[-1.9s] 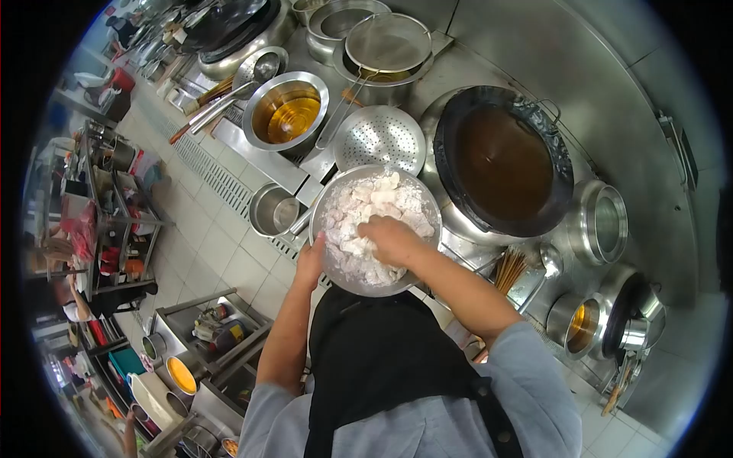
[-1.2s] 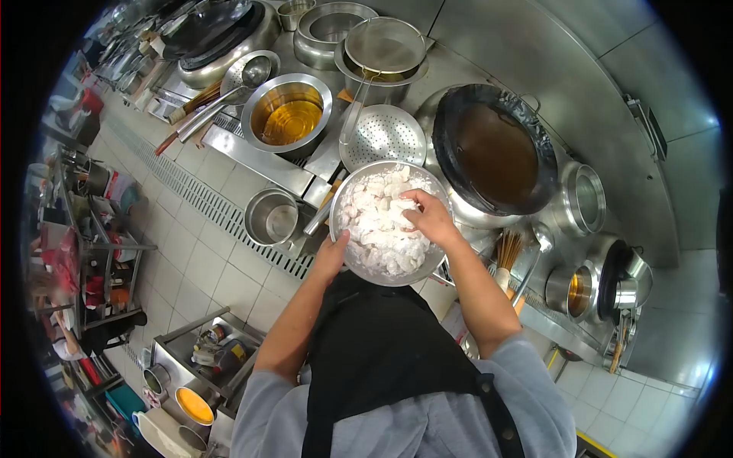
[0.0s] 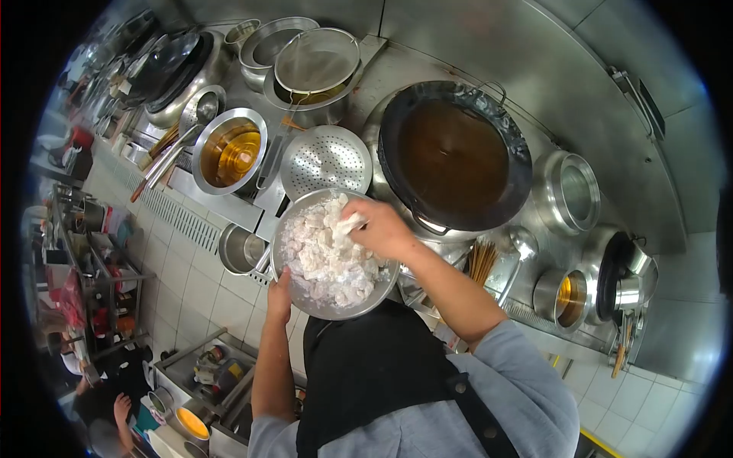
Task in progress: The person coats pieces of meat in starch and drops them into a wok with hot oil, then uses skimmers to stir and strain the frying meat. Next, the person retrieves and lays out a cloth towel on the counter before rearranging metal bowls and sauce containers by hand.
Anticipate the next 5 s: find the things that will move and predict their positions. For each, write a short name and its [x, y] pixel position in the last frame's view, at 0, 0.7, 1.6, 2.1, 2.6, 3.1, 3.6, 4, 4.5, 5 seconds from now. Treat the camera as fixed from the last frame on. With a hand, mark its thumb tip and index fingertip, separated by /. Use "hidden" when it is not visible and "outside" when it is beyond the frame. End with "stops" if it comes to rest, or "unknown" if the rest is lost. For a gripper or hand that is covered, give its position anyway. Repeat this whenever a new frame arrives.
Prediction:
handful of starch-coated meat: [349, 223] [446, 117] hidden hidden hidden hidden hidden hidden hidden hidden
handful of starch-coated meat: hidden hidden hidden [350, 237] [338, 247] [444, 154] hidden hidden hidden hidden
handful of starch-coated meat: hidden hidden hidden hidden hidden hidden hidden hidden [349, 248] [363, 239]
right hand: [353, 232]/[347, 218] [455, 113]/[456, 99] [336, 259]/[326, 246] [352, 242]/[343, 232] [343, 254]/[336, 248] [447, 155]/[443, 152] [400, 236]/[397, 213] [349, 280]/[332, 266] [342, 265]/[343, 237] [361, 249]/[359, 234]

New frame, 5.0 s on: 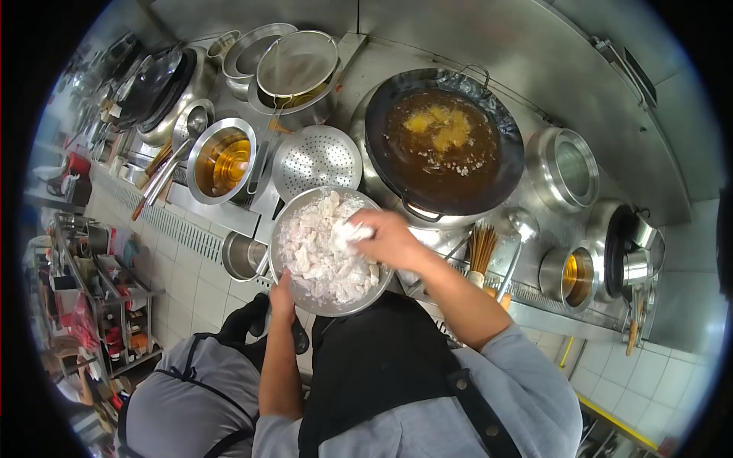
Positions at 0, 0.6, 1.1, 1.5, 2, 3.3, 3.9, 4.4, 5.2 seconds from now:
handful of starch-coated meat: [353, 232] [402, 141] hidden hidden hidden hidden hidden hidden hidden
handful of starch-coated meat: hidden hidden hidden [341, 256] [430, 182] hidden hidden hidden hidden
handful of starch-coated meat: hidden hidden hidden hidden hidden [353, 241] [341, 268] [413, 211] [507, 149]
right hand: [351, 243]/[349, 228] [406, 139]/[400, 125] [343, 265]/[329, 260] [346, 269]/[339, 255] [437, 187]/[433, 173] [356, 252]/[349, 237] [353, 275]/[340, 264] [418, 219]/[415, 199] [516, 150]/[516, 135]

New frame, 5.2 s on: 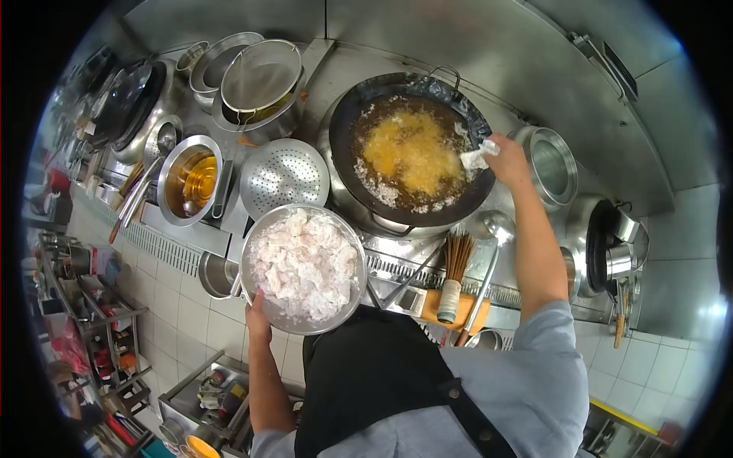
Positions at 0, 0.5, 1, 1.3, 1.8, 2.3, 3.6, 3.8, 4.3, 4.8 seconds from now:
handful of starch-coated meat: [479, 155] [490, 145] [387, 131] hidden hidden hidden hidden hidden hidden hidden
handful of starch-coated meat: hidden hidden hidden hidden hidden [308, 265] [396, 190] [449, 182] hidden hidden
right hand: [488, 154]/[488, 138] [480, 152]/[487, 142] [389, 137]/[394, 119] [376, 167]/[380, 142] [299, 298]/[280, 289] [313, 270]/[312, 258] [419, 184]/[408, 170] [456, 155]/[452, 143] [301, 295]/[281, 268] [299, 282]/[287, 269]

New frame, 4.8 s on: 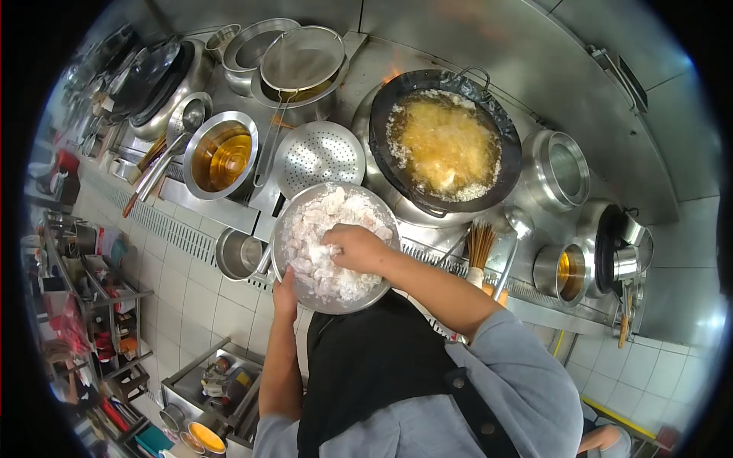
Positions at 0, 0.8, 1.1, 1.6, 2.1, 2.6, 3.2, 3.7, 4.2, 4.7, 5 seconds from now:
handful of starch-coated meat: [329, 251] [393, 148] [398, 113] [461, 109] [489, 117] hidden hidden hidden hidden hidden hidden
handful of starch-coated meat: hidden hidden hidden hidden hidden hidden [359, 240] [485, 134] [432, 161] hidden hidden
right hand: [337, 258]/[325, 244] [396, 152]/[396, 139] [405, 108]/[404, 97] [463, 113]/[462, 103] [489, 114]/[495, 107] [357, 248]/[341, 217] [360, 255]/[356, 241] [491, 136]/[490, 126] [432, 168]/[430, 158] [384, 239]/[377, 237] [383, 239]/[372, 231]

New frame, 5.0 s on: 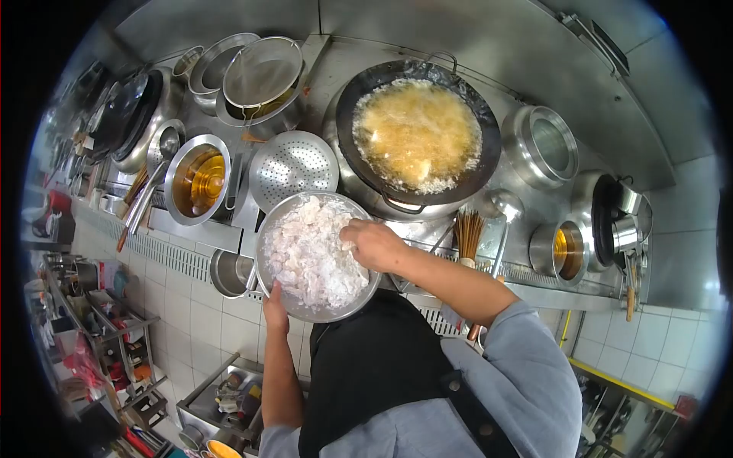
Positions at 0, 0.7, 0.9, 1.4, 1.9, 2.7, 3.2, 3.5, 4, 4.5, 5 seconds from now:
large steel bowl of starch-coated meat: [320, 256] [318, 257] [321, 256] [325, 255] [315, 261] [322, 257] [316, 261] [294, 278] [295, 360] [289, 389] [283, 419]
handful of starch-coated meat: [347, 243] [463, 144] hidden hidden hidden hidden hidden hidden hidden hidden hidden
handful of starch-coated meat: hidden hidden hidden [350, 279] [355, 234] hidden hidden hidden hidden hidden hidden
left hand: [276, 281]/[277, 278] [275, 281]/[276, 278] [276, 281]/[279, 278] [275, 282]/[277, 280] [276, 280]/[276, 280] [276, 283]/[279, 280] [296, 316]/[296, 306] [291, 340]/[289, 330] [361, 378]/[351, 378] [353, 376]/[346, 375] [503, 412]/[521, 426]
right hand: [359, 244]/[347, 238] [455, 144]/[459, 131] [355, 239]/[348, 223] [362, 275]/[350, 276] [354, 246]/[347, 232] [395, 128]/[387, 112] [360, 278]/[352, 264] [317, 314]/[312, 314] [308, 305]/[301, 315] [253, 293]/[232, 285] [379, 426]/[383, 439]

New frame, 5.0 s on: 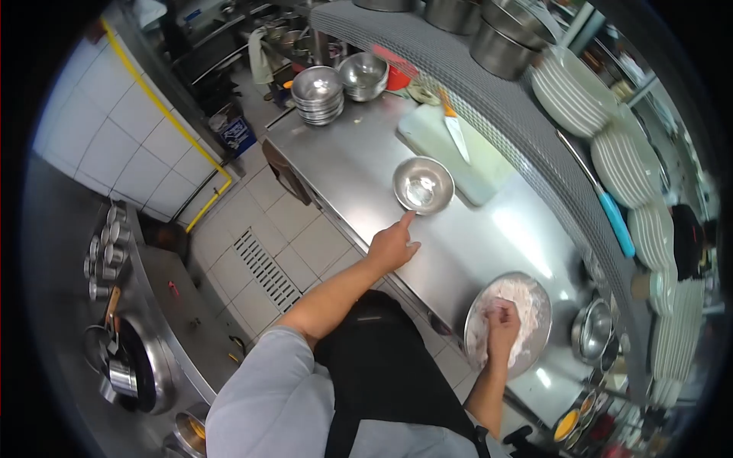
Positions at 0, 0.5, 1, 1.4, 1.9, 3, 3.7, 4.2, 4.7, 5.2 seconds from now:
small steel bowl: [423, 185] [380, 142] [373, 111] stops
plastic jar with red lid and handle: hidden hidden hidden hidden hidden [336, 200] [275, 209] [371, 143] [394, 149] [374, 144]
left hand: [418, 246]/[412, 216] [362, 154]/[357, 144] [261, 262]/[257, 254] [259, 325]/[256, 330] [255, 240]/[253, 242] [322, 296]/[319, 294] [272, 220]/[253, 201] [344, 134]/[355, 94] [382, 126]/[410, 100] [364, 120]/[390, 94]
right hand: [490, 309]/[495, 301] [430, 219]/[429, 215] [428, 109]/[429, 101] [419, 102]/[423, 101] [416, 98]/[414, 95] [338, 218]/[347, 206] [288, 189]/[290, 196] [373, 129]/[367, 137] [391, 147]/[383, 150] [393, 138]/[397, 145]

